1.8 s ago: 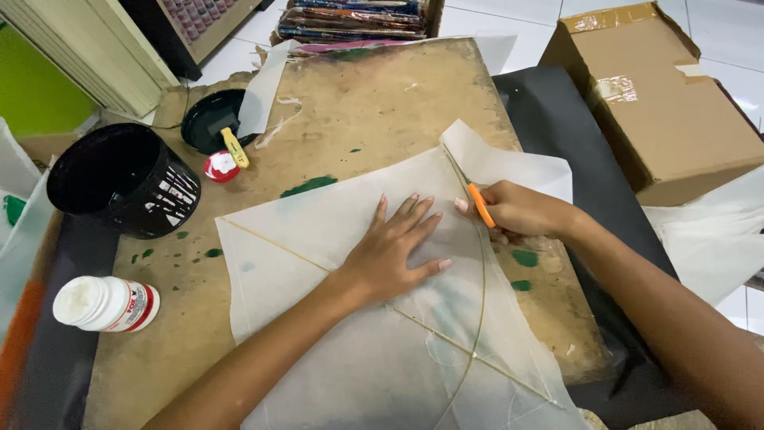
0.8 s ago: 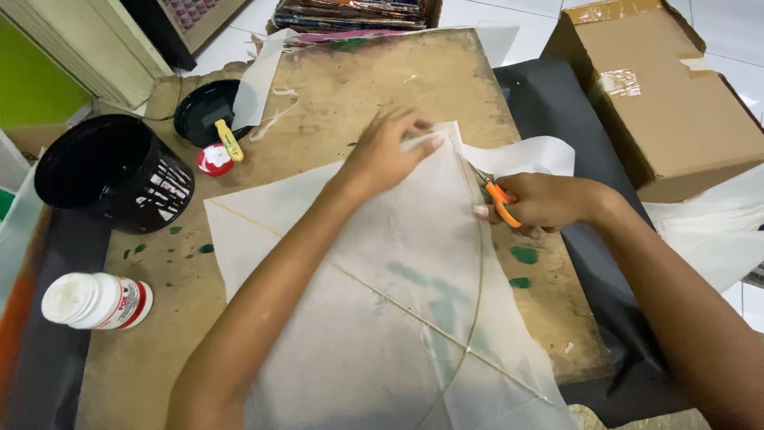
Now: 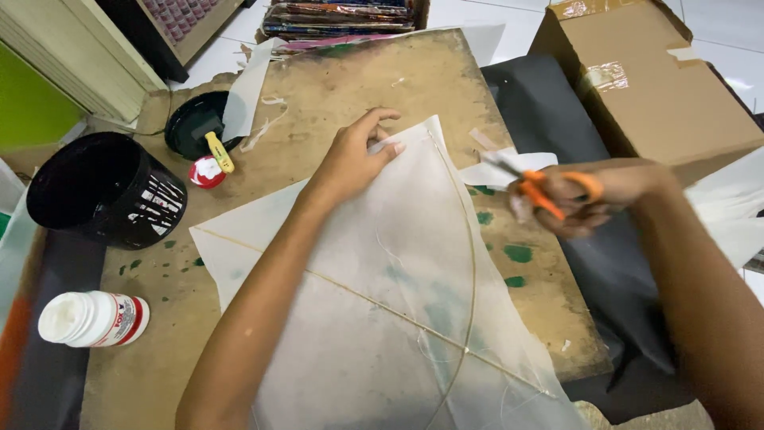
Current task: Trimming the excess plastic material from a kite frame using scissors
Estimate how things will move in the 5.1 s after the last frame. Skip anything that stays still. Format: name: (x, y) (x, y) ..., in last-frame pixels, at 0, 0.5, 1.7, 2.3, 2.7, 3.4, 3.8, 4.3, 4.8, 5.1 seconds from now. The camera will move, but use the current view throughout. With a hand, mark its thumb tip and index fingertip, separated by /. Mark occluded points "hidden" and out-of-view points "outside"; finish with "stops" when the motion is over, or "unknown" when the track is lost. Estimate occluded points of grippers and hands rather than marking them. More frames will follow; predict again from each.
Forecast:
orange-handled scissors: (528, 182) (479, 178) (518, 189) (478, 178) (468, 174) stops
right hand: (557, 181)/(522, 224) (479, 192)/(508, 221) (555, 171)/(521, 236) (480, 179)/(506, 217) (460, 190)/(474, 211) (454, 193)/(478, 210) (454, 197)/(484, 211) (454, 193)/(480, 212) (455, 196)/(485, 210) (454, 191)/(478, 206)

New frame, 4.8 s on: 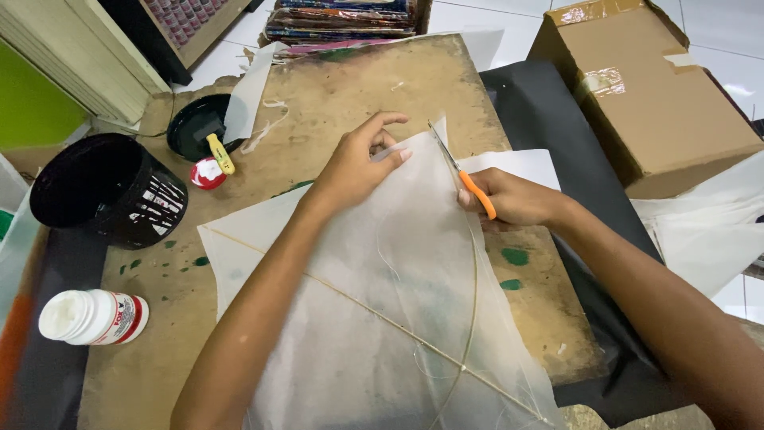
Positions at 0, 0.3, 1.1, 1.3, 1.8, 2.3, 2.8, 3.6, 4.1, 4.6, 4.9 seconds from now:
orange-handled scissors: (463, 176) (462, 172) (459, 170) (458, 170) (459, 171) (467, 161) (511, 130) (525, 127) (528, 127) (535, 123) (536, 123)
white plastic kite with bamboo frame: (382, 315) (382, 315) (380, 315) (381, 314) (383, 317) (384, 319) (389, 317) (396, 309) (377, 284) (382, 268) (370, 248)
left hand: (402, 154)/(407, 120) (405, 157)/(410, 123) (403, 155)/(407, 121) (402, 155)/(408, 121) (408, 159)/(414, 125) (410, 162)/(415, 126) (442, 159)/(449, 130) (429, 298)/(412, 225) (408, 271)/(429, 206) (445, 281)/(424, 217) (428, 257)/(412, 202)
right hand: (451, 198)/(481, 212) (451, 193)/(474, 209) (448, 194)/(473, 209) (448, 197)/(472, 210) (449, 194)/(474, 210) (452, 183)/(472, 202) (482, 149)/(482, 168) (496, 152)/(505, 156) (496, 152)/(507, 157) (501, 144)/(513, 155) (504, 143)/(513, 151)

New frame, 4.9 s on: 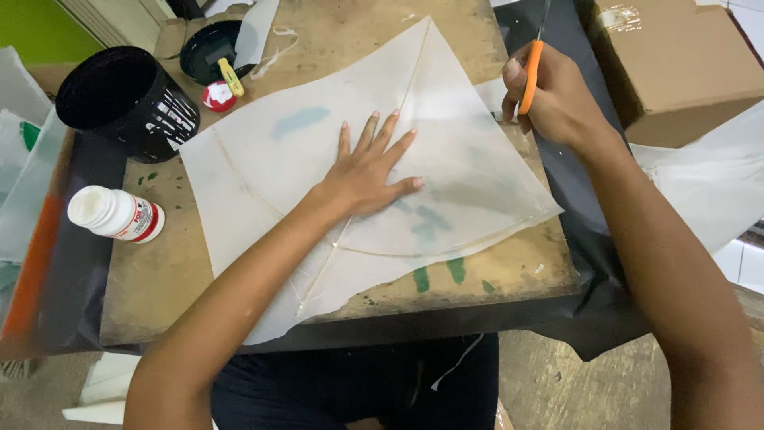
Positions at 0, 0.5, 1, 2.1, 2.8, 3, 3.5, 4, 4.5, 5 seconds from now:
orange-handled scissors: (538, 44) (539, 44) (538, 46) (537, 203) (554, 212) (552, 223) (550, 247) (540, 247) (532, 238) (530, 238)
white plastic kite with bamboo frame: (370, 173) (376, 174) (386, 166) (375, 165) (352, 168) (346, 166) stops
left hand: (424, 182)/(414, 133) (436, 187)/(431, 135) (443, 179)/(443, 128) (461, 238)/(462, 185) (471, 237)/(476, 219) (465, 219)/(463, 210) (466, 207)/(463, 208) (473, 213)/(481, 207) (477, 211)/(482, 212) (483, 211)/(481, 216)
right hand: (504, 65)/(513, 76) (505, 66)/(516, 80) (505, 72)/(517, 82) (530, 213)/(497, 232) (561, 217)/(528, 258) (555, 212)/(537, 277) (554, 233)/(556, 310) (532, 239)/(546, 312) (525, 237)/(518, 294) (511, 248)/(537, 301)

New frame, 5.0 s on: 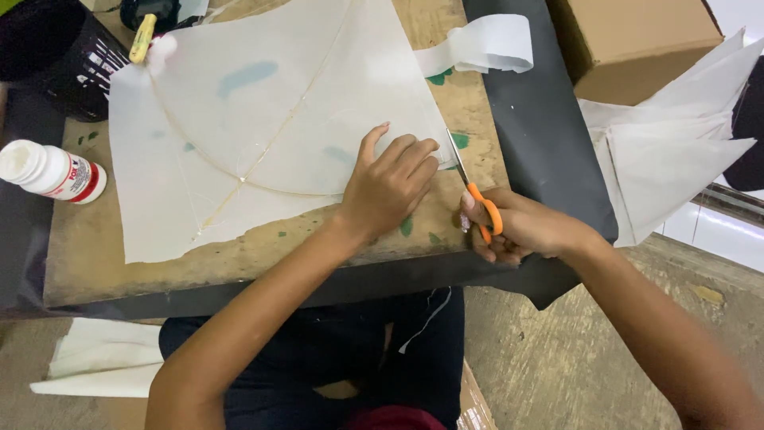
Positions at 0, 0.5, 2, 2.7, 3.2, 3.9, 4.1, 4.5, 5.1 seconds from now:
right hand: (451, 197)/(478, 249) (451, 202)/(472, 246) (452, 202)/(487, 244) (445, 201)/(475, 244) (441, 201)/(471, 244) (441, 203)/(467, 239) (443, 206)/(466, 239) (442, 206)/(471, 242) (440, 211)/(476, 247)

